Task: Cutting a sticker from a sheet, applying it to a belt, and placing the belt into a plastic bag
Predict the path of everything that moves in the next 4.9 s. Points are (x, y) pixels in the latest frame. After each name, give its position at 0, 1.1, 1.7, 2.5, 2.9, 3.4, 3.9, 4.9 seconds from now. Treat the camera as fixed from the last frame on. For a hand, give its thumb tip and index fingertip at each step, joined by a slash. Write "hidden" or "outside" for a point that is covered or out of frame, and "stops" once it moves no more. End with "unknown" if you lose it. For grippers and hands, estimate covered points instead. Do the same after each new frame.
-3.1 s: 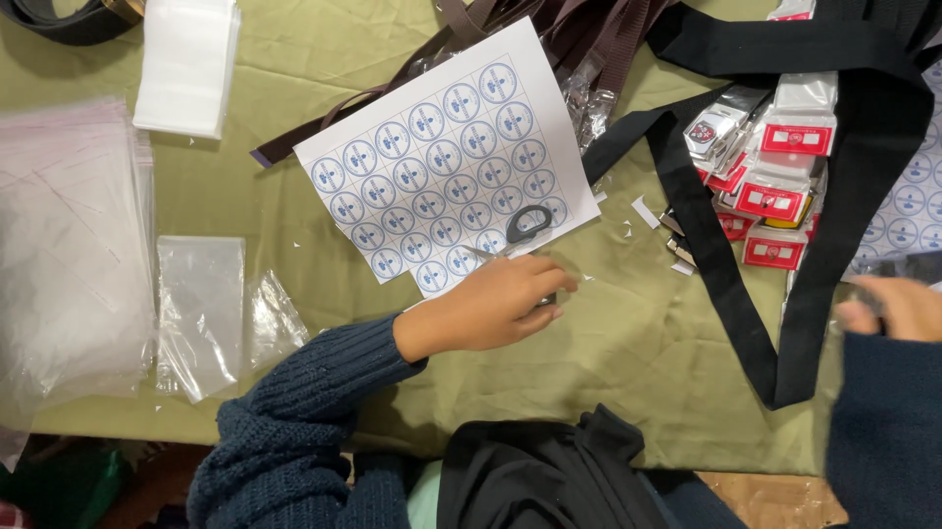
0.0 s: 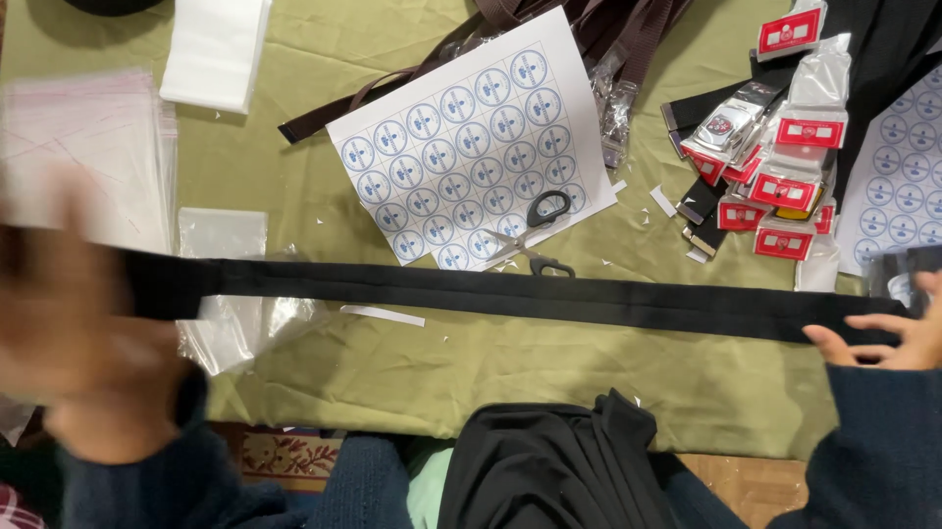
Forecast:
black necktie: (486, 294) (614, 301) (593, 293) (625, 301) (625, 301) (621, 298) (580, 298) (571, 306)
left hand: (103, 294)/(76, 195) (433, 333)/(423, 283) (372, 266)/(357, 263) (760, 326)/(777, 323) (693, 460)/(727, 451) (386, 269)/(382, 241) (348, 267)/(343, 243) (306, 299)/(325, 245)
right hand: (813, 321)/(930, 269) (814, 315)/(809, 311) (799, 327)/(819, 304) (546, 199)/(679, 96) (631, 178)/(632, 226) (746, 292)/(752, 314) (786, 325)/(826, 298) (753, 332)/(767, 334)

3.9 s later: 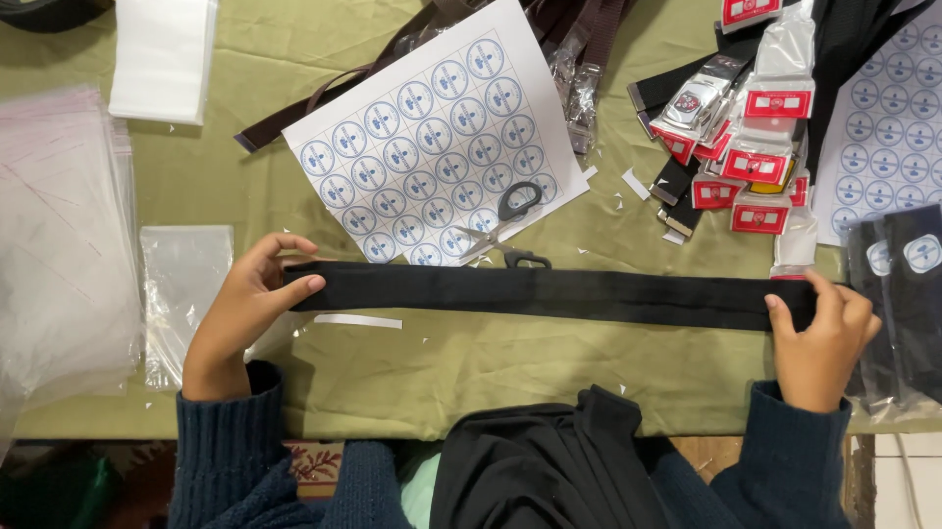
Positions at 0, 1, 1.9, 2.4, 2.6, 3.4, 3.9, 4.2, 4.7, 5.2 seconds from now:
black necktie: (559, 294) (552, 302) (544, 310) (610, 315) (617, 310) (625, 308) (625, 301) (631, 304) (624, 304) (636, 295)
left hand: (321, 279)/(314, 254) (279, 315)/(296, 258) (283, 297)/(290, 281) (473, 361)/(488, 359) (546, 371)/(549, 369) (484, 302)/(479, 296) (498, 305)/(496, 285) (502, 311)/(490, 292) (502, 316)/(517, 305) (501, 382)/(531, 359)
right hand: (772, 302)/(810, 272) (740, 311)/(755, 312) (777, 313)/(814, 280) (616, 389)/(603, 364) (573, 424)/(555, 402) (638, 318)/(628, 315) (651, 305)/(635, 304) (659, 305)/(648, 304) (648, 306)/(641, 303) (593, 329)/(591, 311)

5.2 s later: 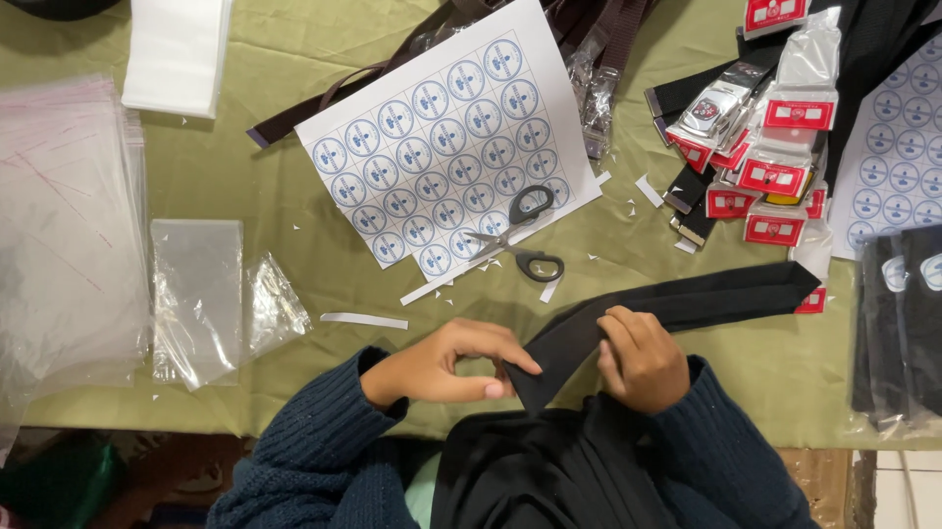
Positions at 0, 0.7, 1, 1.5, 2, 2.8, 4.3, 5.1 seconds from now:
black necktie: (648, 307) (630, 362) (621, 338) (600, 335) (600, 332) (598, 332) (569, 409) (649, 447)
left hand: (508, 389)/(539, 367) (534, 382)/(558, 336) (536, 365)/(551, 338) (529, 357)/(548, 322) (532, 367)/(542, 314) (545, 359)/(543, 325) (553, 435)/(562, 370) (547, 398)/(566, 364)
right hand: (600, 337)/(599, 318) (575, 374)/(558, 347) (602, 357)/(605, 321) (664, 319)/(679, 297) (653, 314)/(678, 276) (644, 318)/(658, 276) (603, 452)/(604, 434) (655, 436)/(644, 414)

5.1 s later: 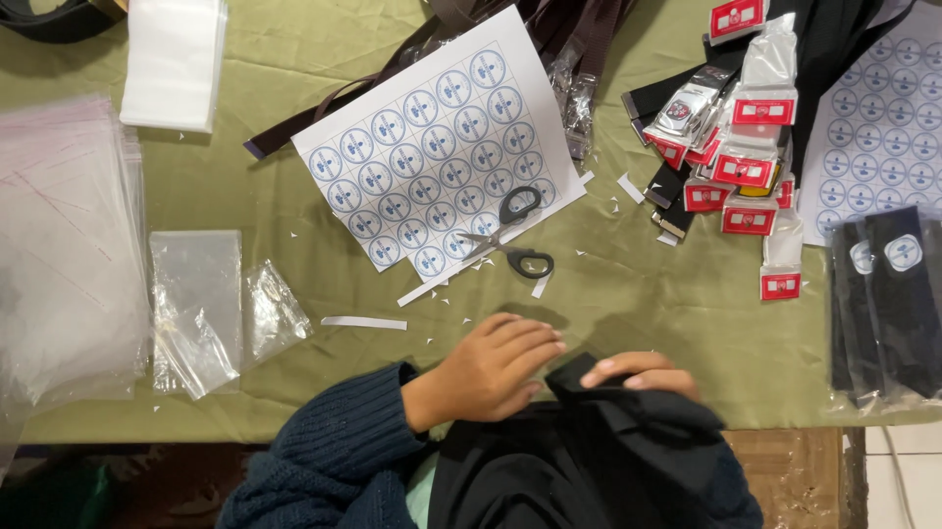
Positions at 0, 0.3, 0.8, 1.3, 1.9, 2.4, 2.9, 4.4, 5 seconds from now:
black necktie: (640, 419) (717, 326) (674, 308) (673, 313) (678, 319) (678, 317) (676, 322) (671, 320) (578, 372)
clear plastic bag: (261, 316) (261, 316) (251, 327) (251, 331) (410, 246) (448, 271) (561, 298) (457, 255) (471, 251)
left hand: (544, 381)/(560, 347) (332, 310)/(311, 280) (259, 360)/(232, 328) (250, 361)/(231, 323) (457, 284)/(448, 220) (511, 315)/(509, 277) (473, 304)/(482, 256) (451, 277)/(417, 264) (478, 277)/(497, 290)
right hand: (646, 407)/(635, 389) (735, 314)/(835, 287) (690, 289)/(689, 264) (696, 283)/(686, 264) (693, 291)/(687, 266) (691, 298)/(690, 272) (687, 301)/(678, 280) (682, 300)/(674, 278) (583, 371)/(557, 361)

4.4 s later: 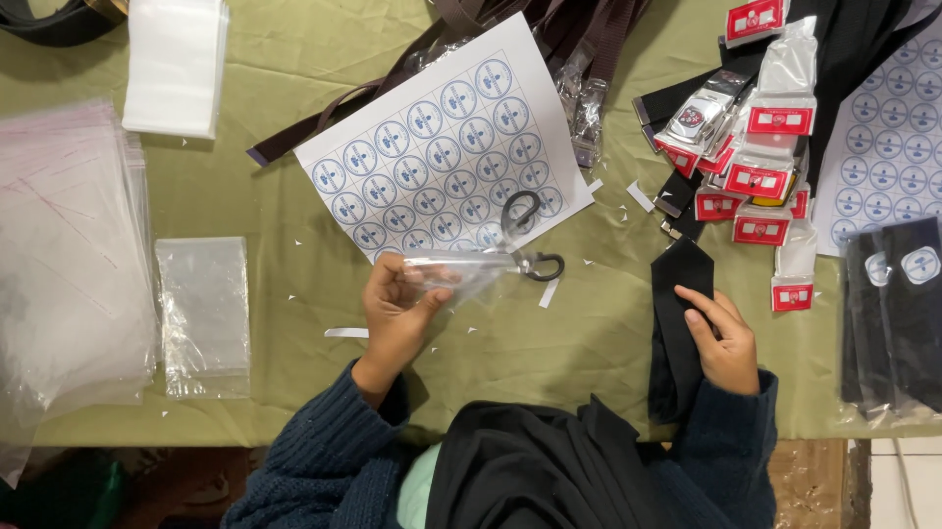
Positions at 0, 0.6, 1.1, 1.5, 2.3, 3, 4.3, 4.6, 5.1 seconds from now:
black necktie: (677, 331) (581, 386) (585, 373) (566, 377) (518, 321) (496, 339) (523, 308) (518, 304) (510, 295)
clear plastic bag: (459, 273) (474, 268) (481, 273) (504, 291) (464, 278) (479, 331) (519, 305) stops
left hand: (453, 290)/(419, 276) (481, 289)/(500, 301) (489, 297)/(502, 301) (525, 347)/(529, 315) (497, 311)/(489, 300) (545, 385)/(541, 364) (486, 302)/(477, 257) (490, 303)/(492, 282) (471, 303)/(473, 301)
right hand: (689, 311)/(681, 288) (586, 384)/(560, 375) (592, 367)/(569, 353) (579, 380)/(563, 364) (604, 379)/(579, 345) (576, 394)/(555, 327) (606, 345)/(631, 288) (598, 347)/(611, 345) (592, 361)/(597, 360)

